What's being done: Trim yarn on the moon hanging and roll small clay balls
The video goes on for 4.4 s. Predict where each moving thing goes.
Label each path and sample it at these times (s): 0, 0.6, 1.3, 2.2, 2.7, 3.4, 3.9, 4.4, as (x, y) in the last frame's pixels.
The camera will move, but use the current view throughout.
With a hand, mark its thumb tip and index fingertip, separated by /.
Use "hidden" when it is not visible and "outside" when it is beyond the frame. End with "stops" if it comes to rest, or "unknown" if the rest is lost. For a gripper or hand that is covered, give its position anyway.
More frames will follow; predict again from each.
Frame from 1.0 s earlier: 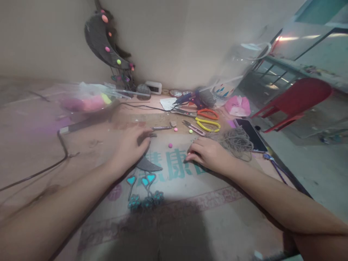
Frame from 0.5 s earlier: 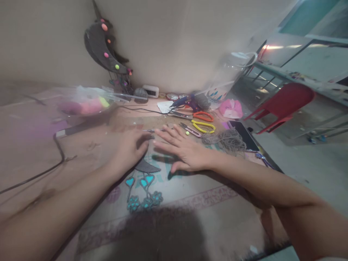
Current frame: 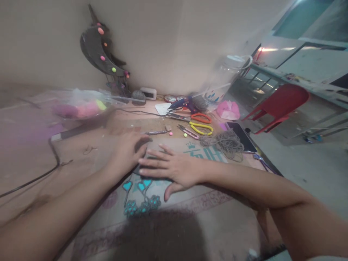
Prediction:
small coral-pink clay ball: hidden hidden hidden (187, 165) (185, 161) (168, 163) stops
left hand: (146, 144)/(149, 139) (147, 144)/(150, 140) (148, 143)/(151, 140) (148, 144)/(150, 141) (148, 144)/(150, 140) (169, 163)/(167, 167) (170, 163)/(168, 165) (172, 164)/(171, 169)
right hand: (166, 198)/(146, 171) (172, 189)/(156, 161) (185, 207)/(163, 175) (187, 174)/(188, 161) (185, 162)/(183, 162) (170, 174)/(166, 154) (168, 169)/(162, 163) (171, 167)/(165, 161)

